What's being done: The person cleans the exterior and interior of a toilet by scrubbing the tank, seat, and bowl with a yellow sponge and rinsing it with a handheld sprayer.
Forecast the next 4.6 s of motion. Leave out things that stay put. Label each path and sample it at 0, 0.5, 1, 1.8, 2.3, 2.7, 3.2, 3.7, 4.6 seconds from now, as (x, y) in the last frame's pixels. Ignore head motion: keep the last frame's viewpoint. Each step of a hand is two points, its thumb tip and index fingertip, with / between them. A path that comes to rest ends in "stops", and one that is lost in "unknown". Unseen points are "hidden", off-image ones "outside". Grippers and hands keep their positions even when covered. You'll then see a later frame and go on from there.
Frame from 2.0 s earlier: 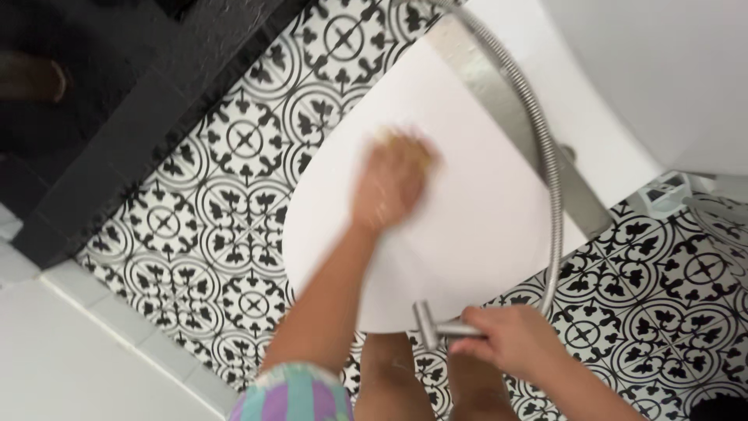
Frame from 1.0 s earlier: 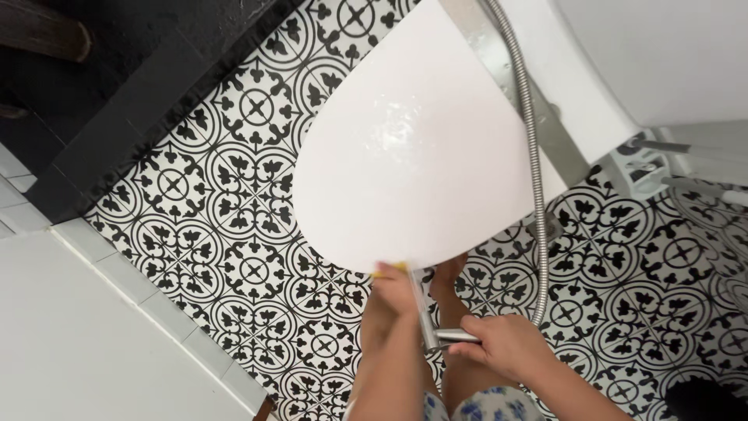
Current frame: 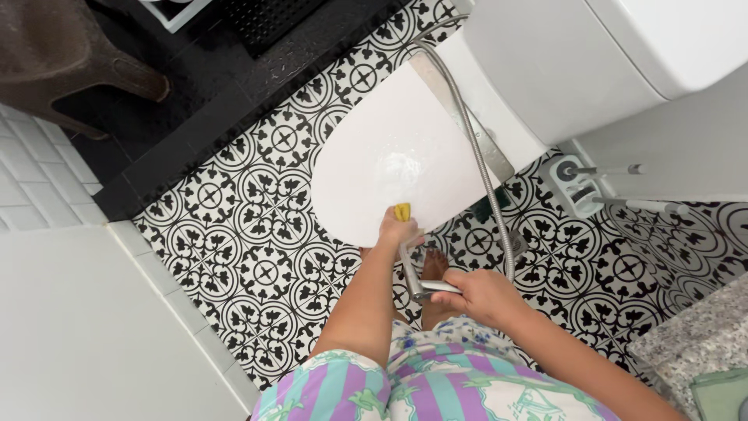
yellow sponge: (402, 214) (372, 253) (349, 260) (340, 268) (341, 271) (342, 293) (344, 285) (361, 264) (398, 261)
metal handheld sprayer with hose: (435, 288) (456, 282) (431, 297) (449, 200) (410, 229) (395, 257) (430, 269) (515, 228) (526, 215)
left hand: (418, 219)/(408, 214) (360, 220)/(369, 234) (338, 231)/(346, 242) (328, 240)/(336, 249) (328, 244)/(337, 253) (327, 269)/(335, 277) (333, 262)/(338, 269) (359, 237)/(361, 246) (404, 237)/(400, 246)
right hand: (433, 299)/(458, 294) (454, 292)/(471, 288) (434, 308)/(453, 296) (448, 211)/(471, 207) (411, 238)/(430, 227) (396, 265)/(413, 250) (430, 278)/(445, 266) (515, 238)/(528, 236) (530, 225)/(525, 228)

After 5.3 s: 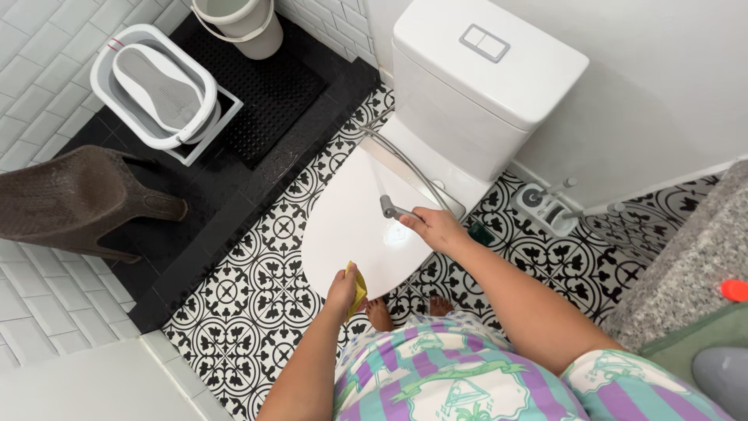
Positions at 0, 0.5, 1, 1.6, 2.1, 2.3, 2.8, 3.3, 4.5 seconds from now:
yellow sponge: (358, 288) (359, 285) (366, 281) (373, 282) (414, 268) (419, 263) (402, 260) (351, 247) (318, 264)
metal handheld sprayer with hose: (397, 212) (476, 262) (492, 247) (525, 222) (600, 206) (615, 212) (549, 213) (450, 149) (372, 241)
left hand: (353, 264)/(357, 275) (356, 259)/(361, 269) (367, 256)/(370, 265) (374, 256)/(376, 265) (413, 240)/(417, 250) (419, 233)/(422, 244) (397, 230)/(404, 241) (343, 220)/(354, 230) (319, 249)/(321, 255)
right hand: (402, 221)/(416, 230) (477, 268)/(490, 280) (489, 254)/(497, 262) (526, 227)/(524, 242) (615, 209)/(583, 228) (634, 210)/(594, 229) (559, 216)/(541, 231) (454, 159)/(454, 183) (377, 241)/(389, 247)

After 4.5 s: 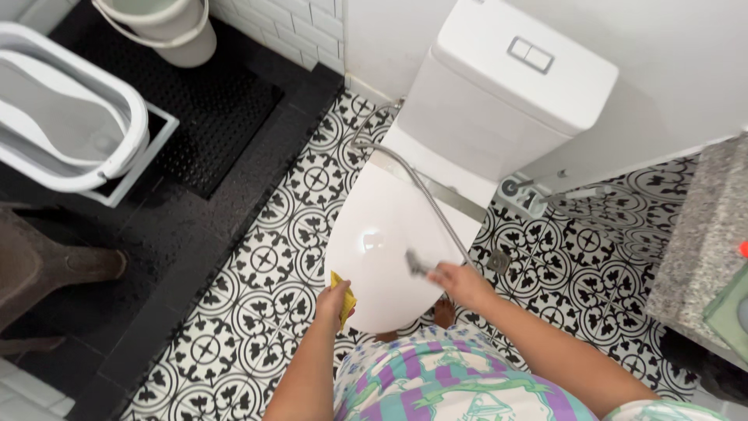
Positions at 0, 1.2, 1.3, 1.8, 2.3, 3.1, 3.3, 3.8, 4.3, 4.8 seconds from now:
yellow sponge: (345, 299) (356, 327) (356, 326) (384, 310) (493, 184) (487, 161) (492, 155) (527, 113) (498, 178) (370, 275)
metal handheld sprayer with hose: (423, 269) (480, 308) (475, 323) (480, 359) (545, 265) (578, 38) outside (514, 131) (550, 175) (511, 190)
white toilet lid: (395, 246) (398, 238) (399, 237) (423, 235) (483, 183) (448, 175) (444, 164) (471, 159) (475, 145) (475, 145)
left hand: (346, 282)/(345, 288) (346, 314)/(351, 317) (346, 314)/(351, 317) (373, 291)/(380, 289) (492, 156)/(497, 164) (476, 127)/(488, 138) (483, 122)/(497, 134) (499, 113)/(513, 113) (507, 198)/(511, 207) (379, 256)/(381, 266)
right hand: (434, 269)/(441, 273) (481, 314)/(499, 312) (479, 327)/(493, 323) (487, 374)/(500, 359) (552, 287)/(544, 281) (609, 27)/(548, 78) outside (575, 130)/(518, 95) (585, 181)/(525, 179) (531, 194)/(490, 210)

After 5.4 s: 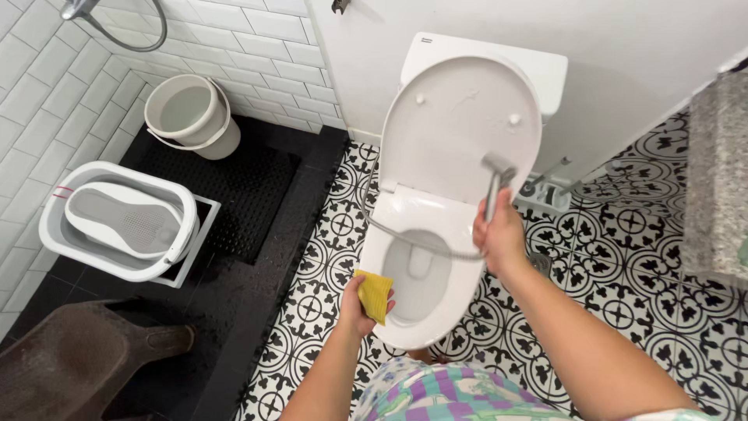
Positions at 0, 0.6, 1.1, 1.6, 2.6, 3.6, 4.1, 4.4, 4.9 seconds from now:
yellow sponge: (374, 295) (387, 279) (326, 244) (317, 244) (324, 250) (315, 198) (302, 211) stops
metal handheld sprayer with hose: (494, 191) (545, 207) (462, 192) (445, 214) (457, 232) (337, 212) (364, 228) (394, 241) (376, 241)
left hand: (363, 279)/(381, 279) (372, 259)/(394, 259) (315, 223)/(338, 229) (311, 222)/(332, 232) (318, 228)/(337, 237) (316, 178)/(328, 193) (305, 191)/(315, 206) stops
right hand: (510, 190)/(480, 212) (563, 214)/(522, 224) (467, 201)/(447, 211) (453, 223)/(433, 230) (463, 240)/(441, 249) (333, 216)/(334, 237) (360, 234)/(356, 250) (393, 247)/(384, 258) (379, 247)/(371, 259)

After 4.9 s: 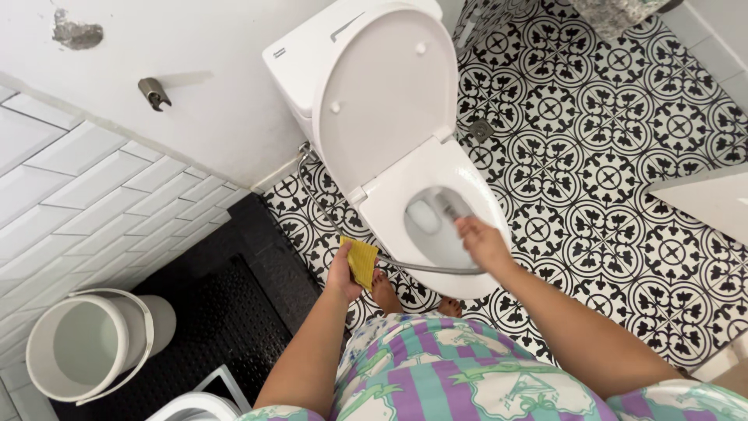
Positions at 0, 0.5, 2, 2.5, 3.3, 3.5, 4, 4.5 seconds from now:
yellow sponge: (361, 262) (369, 264) (355, 275) (318, 266) (318, 276) stops
metal handheld sprayer with hose: (453, 216) (435, 242) (408, 219) (370, 224) (327, 206) (325, 212) (333, 213) (357, 235)
left hand: (349, 242)/(366, 246) (357, 244)/(373, 248) (336, 263)/(356, 260) (300, 253)/(318, 251) (300, 266)/(318, 263) (300, 267)/(318, 263) (301, 269)/(321, 265) (304, 270)/(323, 267)
right hand: (465, 217)/(463, 233) (447, 247)/(452, 262) (416, 223)/(426, 240) (372, 230)/(390, 241) (319, 211)/(349, 216) (317, 215)/(348, 219) (329, 216)/(357, 223) (350, 236)/(377, 241)

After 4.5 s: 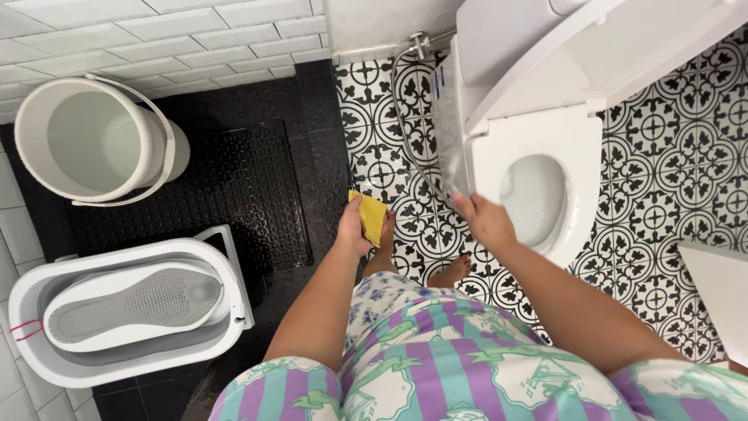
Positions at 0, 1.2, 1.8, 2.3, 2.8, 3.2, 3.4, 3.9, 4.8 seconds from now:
yellow sponge: (370, 218) (384, 257) (385, 262) (380, 259) (382, 230) (401, 223) (405, 236) (408, 263) (423, 302)
metal handheld sprayer with hose: (457, 196) (496, 231) (507, 249) (572, 223) (570, 240) (550, 269) (560, 279) (493, 335) (499, 345)
left hand: (358, 196)/(377, 203) (369, 239)/(386, 239) (372, 244)/(387, 242) (368, 238)/(393, 241) (379, 202)/(395, 214) (407, 198)/(414, 211) (413, 211)/(418, 223) (419, 238)/(423, 248) (435, 281)/(434, 288)
right hand: (457, 196)/(469, 211) (500, 237)/(502, 258) (515, 258)/(515, 277) (586, 236)/(556, 249) (575, 254)/(548, 264) (558, 286)/(538, 289) (563, 295)/(538, 299) (501, 350)/(485, 355) (508, 360)/(487, 363)

